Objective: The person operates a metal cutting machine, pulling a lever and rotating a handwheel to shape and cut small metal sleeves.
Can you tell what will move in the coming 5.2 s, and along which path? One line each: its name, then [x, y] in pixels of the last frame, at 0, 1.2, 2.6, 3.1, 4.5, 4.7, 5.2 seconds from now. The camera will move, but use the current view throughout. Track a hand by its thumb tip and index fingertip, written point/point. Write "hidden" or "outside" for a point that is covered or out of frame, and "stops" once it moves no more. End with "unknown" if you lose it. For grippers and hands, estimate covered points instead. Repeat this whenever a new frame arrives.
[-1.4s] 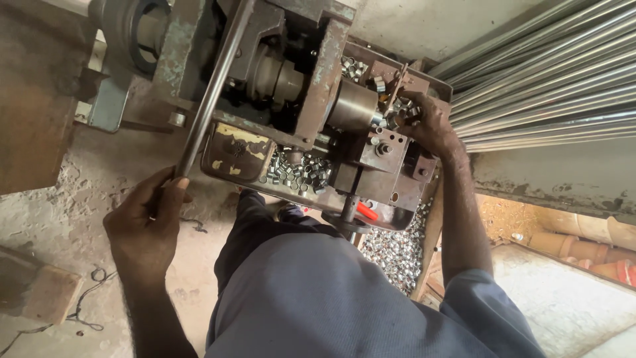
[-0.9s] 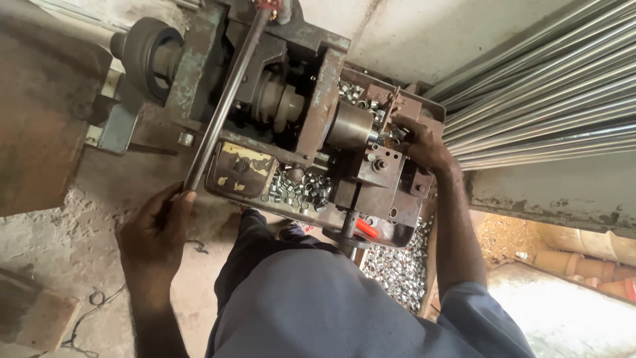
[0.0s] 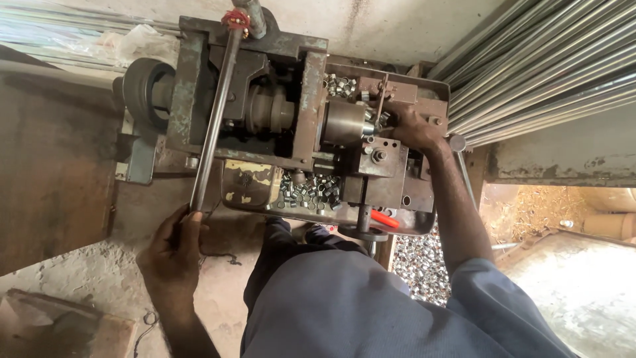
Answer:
long steel lever with red ornament: [214, 119] [217, 125] [211, 131] [212, 130] [215, 131] stops
right hand: [378, 132]/[374, 108] [398, 117]/[393, 108] [378, 123]/[369, 114] [395, 114]/[390, 109] [402, 205]/[405, 203] [418, 172]/[421, 161] [405, 185]/[410, 184]

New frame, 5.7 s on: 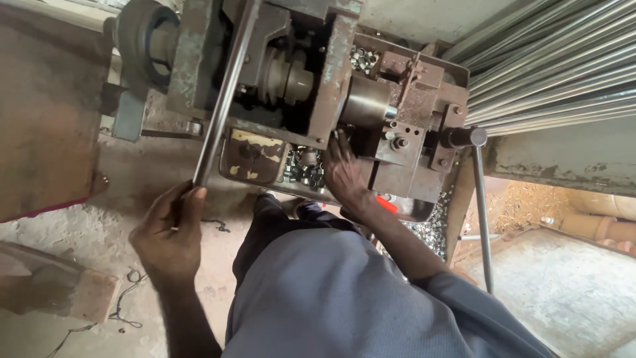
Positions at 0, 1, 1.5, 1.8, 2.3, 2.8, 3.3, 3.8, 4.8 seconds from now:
long steel lever with red ornament: [225, 101] [224, 92] [224, 92] [229, 91] [221, 96] [226, 99] [249, 93] [215, 71] hidden
dark metal handwheel: [364, 221] [364, 221] [364, 221] [364, 221] [364, 221] [364, 221] [377, 227] stops
cross slide with tool block: [399, 144] [399, 144] [399, 144] [399, 144] [399, 144] [399, 144] [418, 155] [413, 150] [406, 153]
left hand: [200, 192]/[188, 180] [206, 203]/[204, 188] [207, 201]/[207, 184] [210, 202]/[213, 183] [202, 229]/[238, 176] [205, 227]/[233, 200] [184, 196]/[177, 184] [64, 173]/[91, 174] unknown
right hand: [331, 160]/[326, 139] [329, 135]/[326, 122] [334, 136]/[328, 118] [323, 162]/[326, 149] [326, 268]/[331, 260] [349, 276]/[349, 271] [360, 225]/[355, 219] [362, 223]/[358, 219] [345, 230]/[342, 223]

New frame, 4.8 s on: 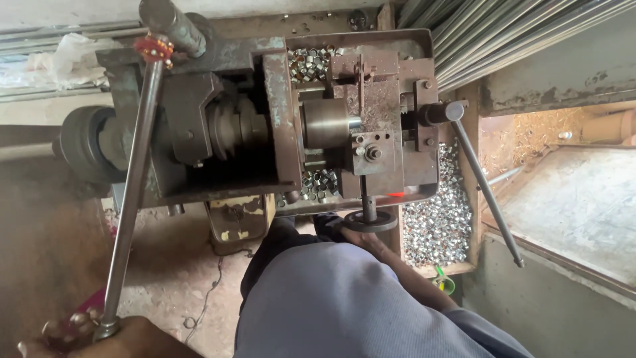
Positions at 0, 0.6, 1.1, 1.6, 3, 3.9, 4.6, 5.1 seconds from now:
long steel lever with red ornament: hidden hidden [119, 171] [128, 170] [132, 165] [135, 164] [143, 166] [137, 166]
right hand: [344, 229]/[340, 223] [336, 239]/[327, 225] [359, 233]/[359, 232] [388, 234]/[381, 233] [415, 221]/[386, 230] [357, 232]/[354, 239] [371, 226]/[357, 225] [379, 236]/[375, 232]

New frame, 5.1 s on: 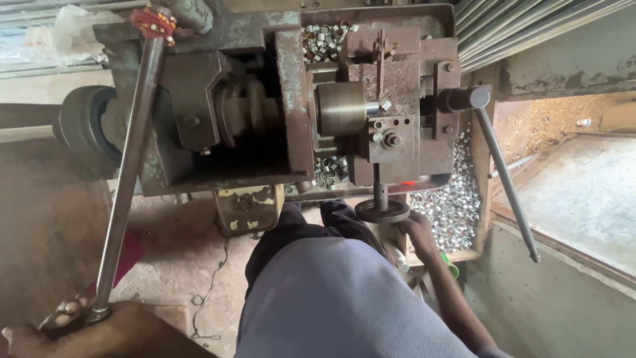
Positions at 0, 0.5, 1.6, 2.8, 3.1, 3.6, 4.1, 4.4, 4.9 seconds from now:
right hand: [391, 222]/[386, 218] [415, 208]/[390, 217] [364, 223]/[361, 217] [422, 204]/[395, 213] [427, 203]/[397, 220] [375, 218]/[375, 213] [376, 210]/[369, 207] [382, 227]/[378, 224] [407, 209]/[384, 218]

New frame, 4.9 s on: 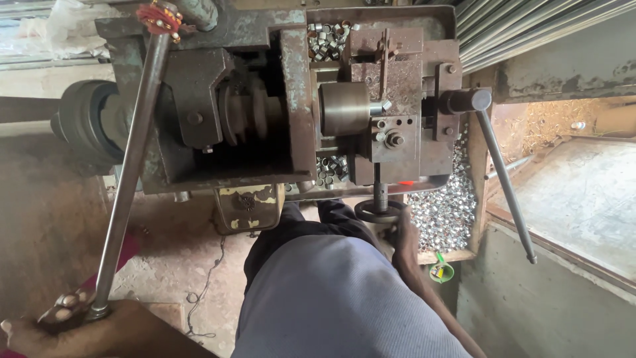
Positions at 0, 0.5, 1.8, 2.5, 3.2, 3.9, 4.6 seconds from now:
left hand: [71, 312]/[23, 316] [67, 307]/[25, 313] [62, 307]/[11, 315] [68, 297]/[14, 313] [63, 299]/[17, 313] [74, 303]/[22, 321] [79, 301]/[17, 322]
right hand: [406, 209]/[383, 218] [423, 204]/[396, 222] [387, 224]/[379, 223] [423, 205]/[393, 217] [363, 210]/[361, 215] [359, 218]/[364, 216] [404, 207]/[385, 211]

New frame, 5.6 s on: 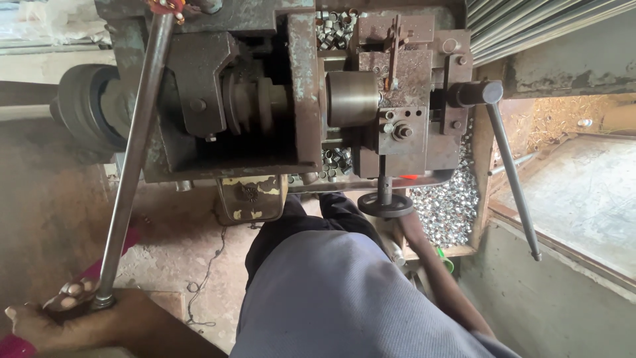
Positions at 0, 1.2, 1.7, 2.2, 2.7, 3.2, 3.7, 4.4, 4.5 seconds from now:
left hand: [56, 292]/[24, 302] [68, 297]/[10, 316] [71, 285]/[15, 313] [65, 294]/[20, 305] [86, 304]/[41, 311] [58, 295]/[11, 309] [65, 292]/[16, 307] [63, 293]/[29, 301] [55, 301]/[23, 300]
right hand: [391, 212]/[385, 208] [388, 208]/[375, 216] [425, 199]/[397, 214] [363, 209]/[360, 208] [371, 209]/[365, 204] [392, 215]/[385, 210] [419, 201]/[393, 210] [377, 209]/[370, 215] [369, 210]/[365, 215]

